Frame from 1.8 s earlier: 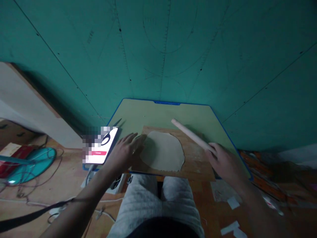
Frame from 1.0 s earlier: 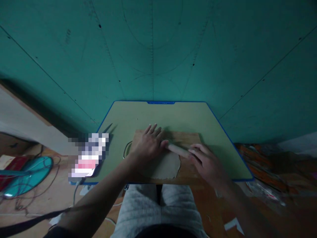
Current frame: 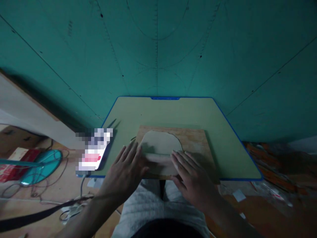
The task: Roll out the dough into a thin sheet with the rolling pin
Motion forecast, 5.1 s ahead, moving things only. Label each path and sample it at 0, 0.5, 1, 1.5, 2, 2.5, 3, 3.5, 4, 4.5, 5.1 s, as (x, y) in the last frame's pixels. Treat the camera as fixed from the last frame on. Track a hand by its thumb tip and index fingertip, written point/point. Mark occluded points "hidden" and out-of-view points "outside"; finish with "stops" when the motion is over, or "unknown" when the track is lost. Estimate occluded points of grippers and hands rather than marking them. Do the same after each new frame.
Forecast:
wooden rolling pin: (158, 159) (166, 146) (159, 161) (161, 190) (155, 179) (163, 183) (148, 172) (157, 173) (173, 180) (154, 174) (163, 175)
left hand: (148, 167)/(145, 145) (162, 140)/(157, 126) (150, 170)/(151, 154) (167, 166)/(165, 154) (171, 134)/(170, 137) (192, 141)/(186, 138) (162, 127)/(163, 129) (180, 132)/(177, 132) (210, 145)/(198, 137) (173, 135)/(173, 132) (184, 132)/(178, 132)
right hand: (174, 173)/(168, 155) (170, 154)/(171, 136) (175, 182)/(168, 161) (173, 225)/(171, 194) (133, 220)/(143, 228) (148, 207)/(153, 218) (133, 202)/(146, 208) (135, 199)/(125, 197) (154, 197)/(146, 194) (143, 193)/(152, 210) (153, 198)/(155, 207)

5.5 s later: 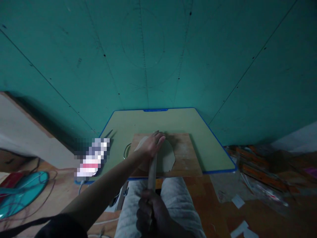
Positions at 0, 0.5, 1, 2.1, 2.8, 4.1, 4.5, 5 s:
wooden rolling pin: (152, 173) (160, 176) (160, 172) (167, 173) (170, 174) (174, 180) (158, 176) (163, 179)
left hand: (164, 136)/(165, 139) (174, 135)/(173, 137) (174, 134)/(175, 136) (182, 133)/(179, 136) (188, 133)/(183, 135) (168, 157)/(168, 159) (165, 187)/(164, 192) (170, 185)/(169, 193)
right hand: (136, 190)/(149, 206) (148, 187)/(156, 210) (151, 192)/(154, 208) (156, 184)/(159, 201) (162, 185)/(164, 203) (163, 202)/(159, 196) (168, 210)/(168, 199) (162, 164)/(158, 148)

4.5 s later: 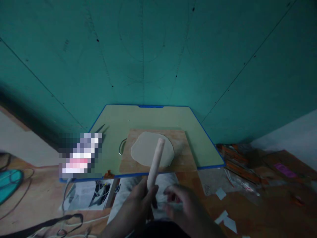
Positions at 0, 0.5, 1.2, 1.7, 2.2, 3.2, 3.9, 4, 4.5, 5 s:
wooden rolling pin: (153, 172) (158, 175) (140, 176) (141, 160) (159, 147) (161, 144) (157, 138) (157, 139) (155, 157) (137, 150)
left hand: (161, 182)/(158, 188) (165, 180)/(163, 188) (140, 194)/(142, 187) (132, 167)/(132, 160) (155, 139)/(150, 141) (157, 132)/(150, 131) (155, 121)/(150, 123) (155, 125)/(149, 126) (152, 165)/(150, 151) (138, 154)/(131, 142)
right hand: (163, 204)/(162, 194) (158, 161)/(153, 144) (133, 157)/(125, 144) (160, 154)/(155, 150) (167, 147)/(162, 145) (162, 148)/(162, 136) (158, 134)/(160, 128) (159, 136)/(160, 130) (161, 156)/(157, 142) (138, 143)/(134, 132)

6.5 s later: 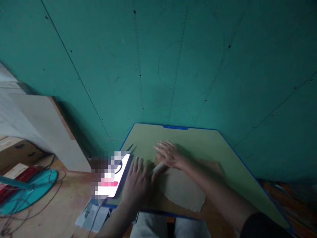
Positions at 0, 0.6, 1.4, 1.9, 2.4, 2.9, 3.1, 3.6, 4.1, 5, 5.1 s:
wooden rolling pin: (158, 169) (180, 181) (180, 171) (180, 170) (177, 162) (186, 180) (189, 186) (192, 188) (180, 191) (176, 190) (175, 190)
left hand: (154, 173)/(150, 165) (180, 181)/(174, 171) (178, 158)/(170, 154) (178, 156)/(171, 156) (178, 145)/(172, 149) (186, 182)/(179, 176) (184, 180)/(177, 174) (201, 166)/(198, 157) (178, 169)/(180, 163) (160, 187)/(163, 175) (156, 185)/(159, 179)
right hand: (156, 156)/(154, 148) (186, 182)/(185, 170) (183, 161)/(182, 153) (186, 162)/(184, 155) (183, 147)/(178, 145) (192, 185)/(187, 172) (198, 203)/(191, 183) (206, 218)/(202, 195) (197, 228)/(177, 208) (191, 211)/(178, 195) (193, 204)/(182, 189)

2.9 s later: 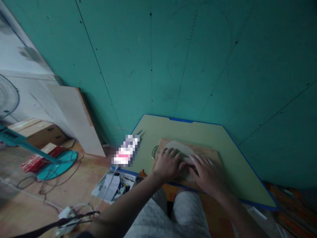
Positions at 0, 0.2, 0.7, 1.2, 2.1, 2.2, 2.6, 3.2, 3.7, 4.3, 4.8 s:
wooden rolling pin: (186, 162) (188, 167) (190, 168) (180, 169) (176, 168) (176, 168) (149, 142) (151, 144) (154, 144) stops
flat dough sheet: (182, 159) (182, 159) (182, 159) (182, 159) (182, 159) (182, 159) (179, 159) (182, 165) (182, 167) (182, 166) (184, 168)
left hand: (186, 163)/(180, 158) (184, 160)/(179, 157) (201, 152)/(200, 146) (180, 153)/(182, 149) (163, 165)/(166, 157) (160, 163)/(163, 160) (144, 152)/(142, 157) (147, 152)/(146, 160) (148, 156)/(147, 160) stops
right hand: (191, 166)/(188, 156) (195, 179)/(190, 164) (200, 191)/(198, 170) (191, 196)/(176, 178) (188, 183)/(178, 171) (190, 178)/(182, 167) (186, 161)/(184, 150) (188, 184)/(185, 167) (194, 193)/(187, 171) (183, 186)/(181, 163) (171, 171)/(170, 154)

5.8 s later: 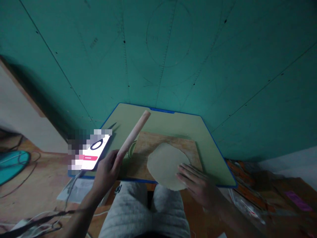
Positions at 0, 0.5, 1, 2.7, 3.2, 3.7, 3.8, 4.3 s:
wooden rolling pin: (129, 141) (128, 142) (129, 141) (168, 175) (167, 185) (153, 176) (155, 175) (152, 173)
flat dough sheet: (169, 166) (158, 153) stops
left hand: (122, 154)/(122, 157) (122, 154)/(123, 156) (122, 154)/(122, 157) (164, 154)/(166, 147) (185, 160)/(184, 153) (153, 197)/(151, 175) (152, 197)/(153, 176) (147, 197)/(152, 176)
right hand: (186, 181)/(173, 175) (151, 174)/(151, 152) (148, 191)/(150, 162) (181, 201)/(172, 188) unknown

